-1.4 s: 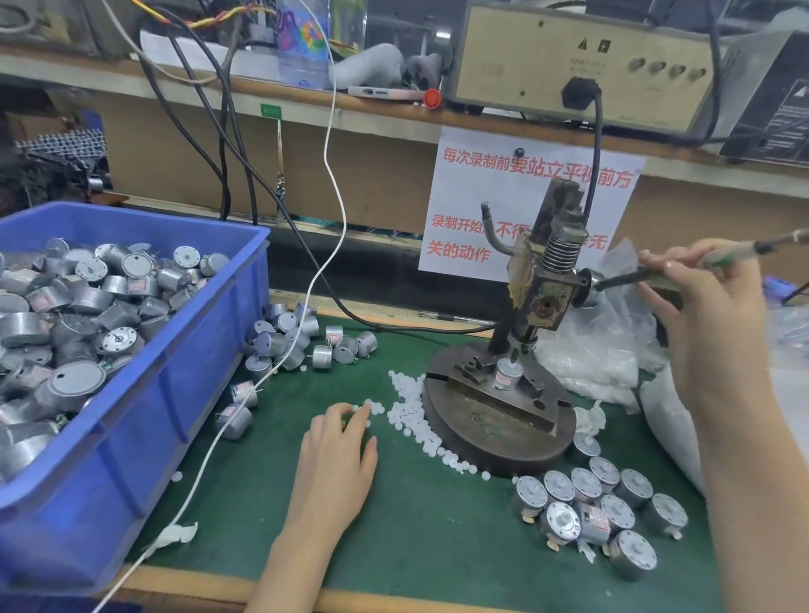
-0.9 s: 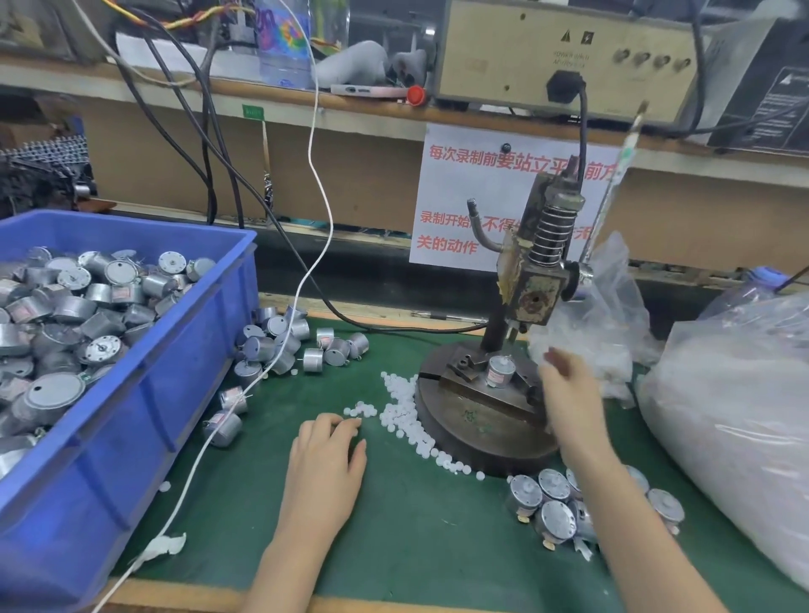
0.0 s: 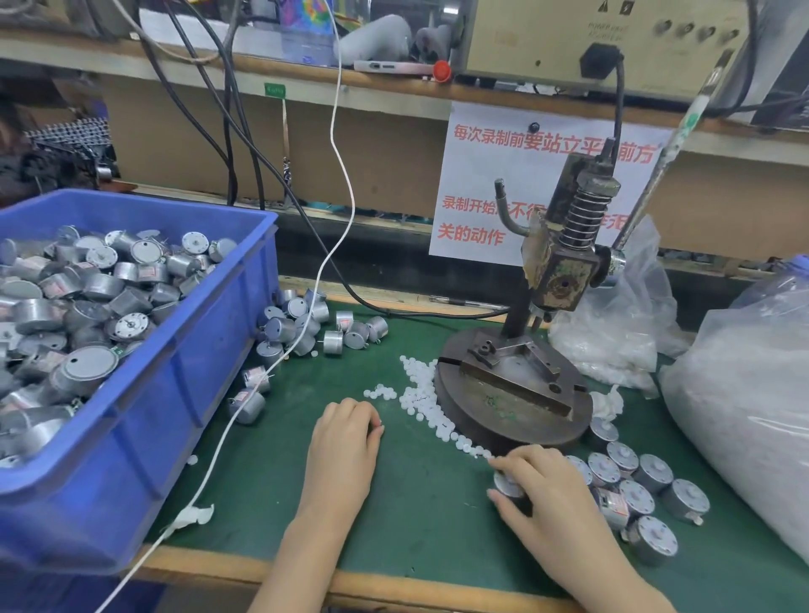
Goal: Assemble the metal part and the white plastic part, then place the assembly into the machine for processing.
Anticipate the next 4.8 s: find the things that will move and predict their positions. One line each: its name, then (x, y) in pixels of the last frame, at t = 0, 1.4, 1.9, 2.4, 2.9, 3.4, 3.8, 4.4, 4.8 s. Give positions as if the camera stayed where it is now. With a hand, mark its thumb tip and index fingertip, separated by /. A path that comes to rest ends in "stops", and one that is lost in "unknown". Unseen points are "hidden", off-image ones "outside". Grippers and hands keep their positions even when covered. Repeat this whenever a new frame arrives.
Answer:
small silver motor: (332, 343) (401, 409) (402, 419) (386, 420) (379, 423) (383, 418) (381, 418) (397, 454) (409, 465)
left hand: (378, 420)/(376, 424) (360, 398)/(364, 418) (353, 395)/(360, 416) (351, 395)/(356, 418) (350, 395)/(354, 420) (349, 399)/(351, 429) (344, 398)/(351, 423) (342, 400)/(354, 416) (344, 404)/(357, 419)
right hand: (493, 517)/(490, 478) (381, 414)/(390, 395) (385, 417)/(394, 408) (377, 418)/(369, 394) (376, 417)/(368, 378) (363, 432)/(356, 387) (360, 453)/(358, 405) (402, 449)/(395, 436) (397, 464)/(402, 440)

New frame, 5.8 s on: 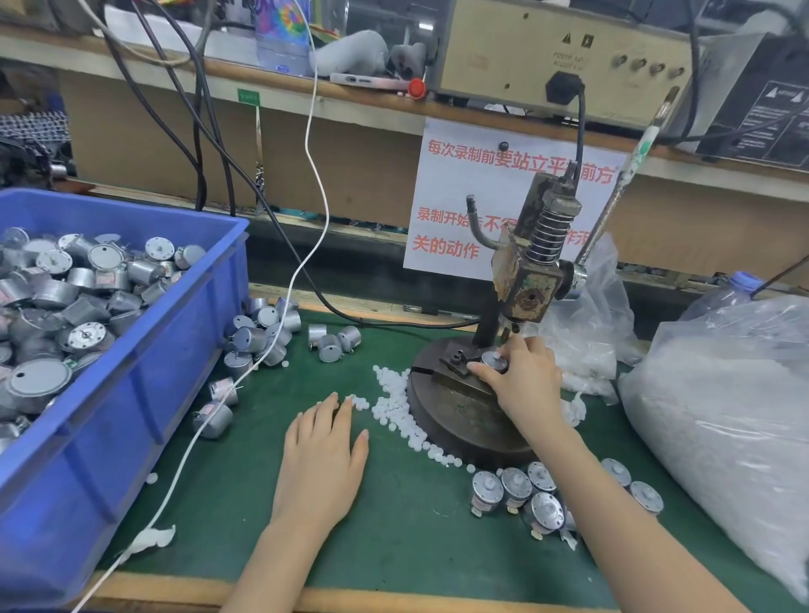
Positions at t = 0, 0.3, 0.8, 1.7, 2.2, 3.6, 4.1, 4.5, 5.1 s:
small silver motor: (494, 361) (491, 366) (491, 366) (491, 366) (445, 419) (416, 476) stops
small silver motor: (349, 339) (349, 339) (349, 339) (349, 339) (349, 339) (354, 361) (363, 415) (362, 415) (358, 420)
left hand: (363, 421)/(350, 383) (343, 422)/(333, 394) (332, 462)/(330, 428) (336, 439)/(343, 405) (350, 420)/(348, 388) (343, 419)/(345, 421) (321, 413)/(328, 415) stops
right hand: (472, 356)/(503, 351) (483, 355)/(542, 312) (633, 179)/(625, 158) (531, 358)/(517, 339) (430, 420)/(427, 393) (340, 357)/(361, 335) (342, 421)/(352, 396) (350, 416)/(350, 399) (358, 408)/(360, 375)

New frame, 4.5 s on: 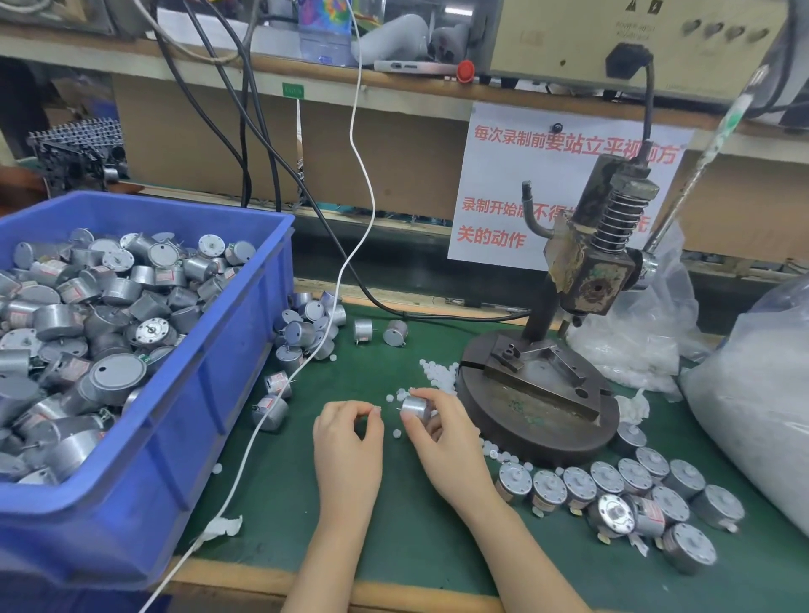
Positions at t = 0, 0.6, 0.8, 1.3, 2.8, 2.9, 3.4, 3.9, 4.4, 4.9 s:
metal press lever: (705, 159) (705, 159) (705, 159) (705, 159) (705, 159) (705, 159) (705, 159) (705, 159) (711, 152) (795, 230)
small silver motor: (416, 411) (410, 415) (406, 421) (407, 415) (414, 432) (414, 428) (549, 383) (554, 360) stops
left hand: (373, 408)/(379, 409) (371, 407)/(378, 410) (369, 408)/(378, 412) (369, 409)/(378, 414) (368, 410)/(375, 417) (368, 411)/(375, 418) (421, 419)/(402, 377) (408, 423)/(391, 396) (403, 415)/(392, 392) (390, 422)/(378, 406)
right hand: (402, 411)/(403, 394) (410, 403)/(410, 369) (405, 405)/(405, 372) (386, 409)/(396, 366) (441, 430)/(414, 409) (440, 428)/(412, 404) (528, 388)/(543, 363) (538, 363)/(554, 344) (648, 223)/(646, 206) (780, 204)/(796, 214)

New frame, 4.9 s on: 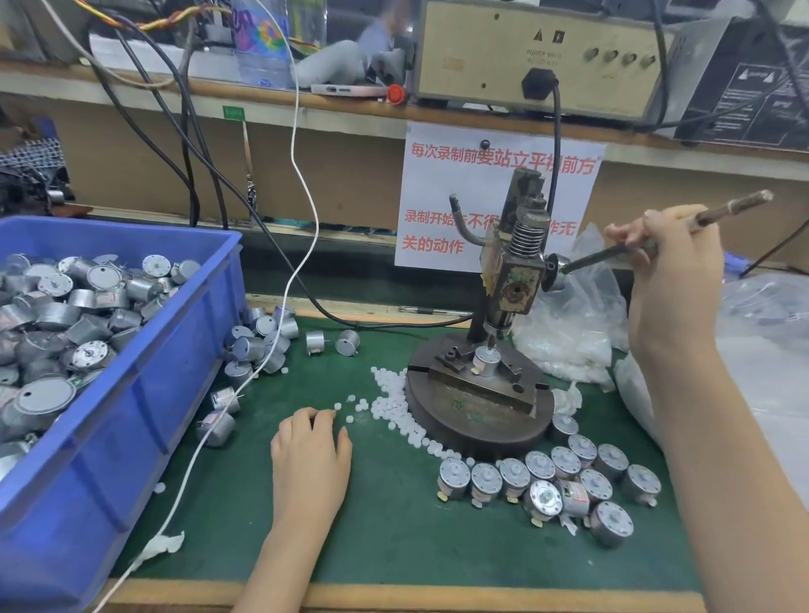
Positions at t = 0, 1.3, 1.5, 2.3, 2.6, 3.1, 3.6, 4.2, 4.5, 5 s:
metal press lever: (664, 233) (602, 167) stops
small silver motor: (485, 361) (405, 462) (420, 474) (472, 486) (470, 485) hidden hidden (474, 483) stops
small silver motor: (348, 343) (348, 343) (348, 343) (348, 343) (348, 343) (345, 347) (352, 359) (365, 424) (361, 428) (353, 431)
left hand: (339, 429)/(329, 415) (342, 452)/(336, 454) (339, 447)/(333, 449) (341, 434)/(334, 440) (346, 425)/(342, 428) (331, 424)/(339, 407) (351, 433)/(362, 423) (315, 419)/(328, 417) stops
right hand: (644, 211)/(655, 219) (384, 465)/(386, 419) (403, 503)/(403, 457) (462, 519)/(459, 475) (445, 483)/(446, 443) (341, 348)/(343, 322) (352, 346)/(347, 352) (343, 432)/(342, 407) (345, 429)/(340, 410) (345, 428)/(341, 389)

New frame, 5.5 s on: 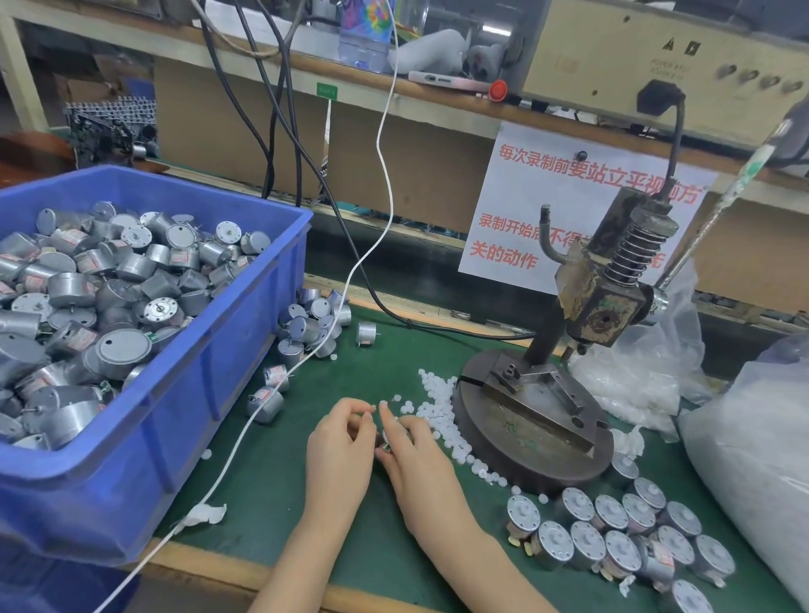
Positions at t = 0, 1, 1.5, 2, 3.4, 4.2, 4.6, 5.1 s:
small silver motor: (394, 437) (525, 407) (548, 382) (550, 383) (543, 396) (536, 509) stops
left hand: (365, 417)/(378, 415) (392, 466)/(389, 433) (391, 458)/(394, 434) (387, 446)/(387, 448) (400, 432)/(401, 438) (405, 434)/(398, 441) (413, 438)/(404, 445) (386, 416)/(393, 424)
right hand: (376, 441)/(379, 389) (504, 411)/(522, 384) (539, 383)/(556, 366) (680, 263)/(698, 249) (526, 391)/(536, 368) (410, 420)/(408, 390) (359, 345)/(363, 315) (366, 346)/(378, 333)

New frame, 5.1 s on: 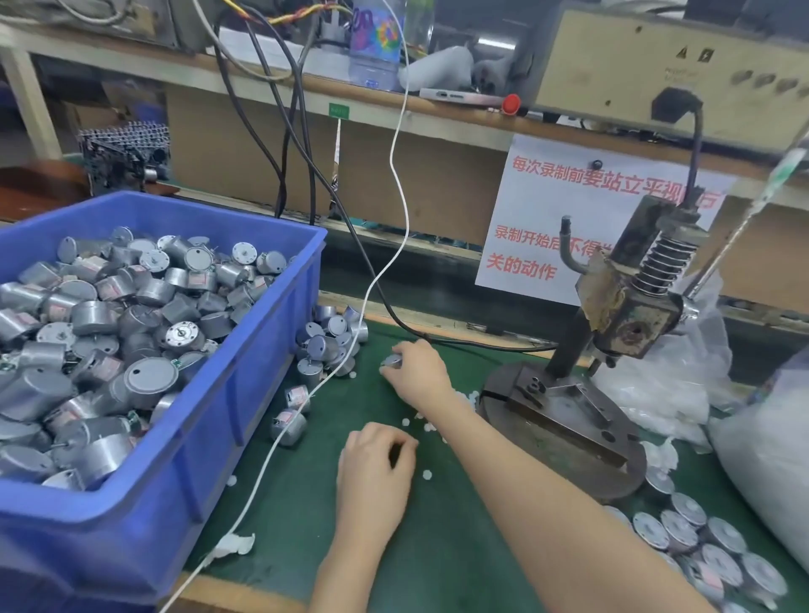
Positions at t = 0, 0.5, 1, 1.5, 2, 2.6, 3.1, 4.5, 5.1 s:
small silver motor: (392, 363) (449, 459) (439, 457) (436, 457) (429, 454) (434, 459) (456, 459) (577, 394) (574, 399)
left hand: (410, 436)/(417, 444) (395, 436)/(405, 446) (395, 437)/(405, 447) (394, 438)/(403, 446) (395, 444)/(407, 455) (395, 445)/(409, 455) (396, 444)/(408, 456) (401, 428)/(407, 418) (408, 423)/(404, 425)
right hand: (384, 363)/(395, 349) (441, 454)/(439, 416) (435, 448)/(435, 407) (413, 459)/(425, 406) (392, 510)/(410, 453) (422, 447)/(424, 406) (435, 449)/(454, 442) (557, 394)/(576, 384) (677, 318)/(681, 278)

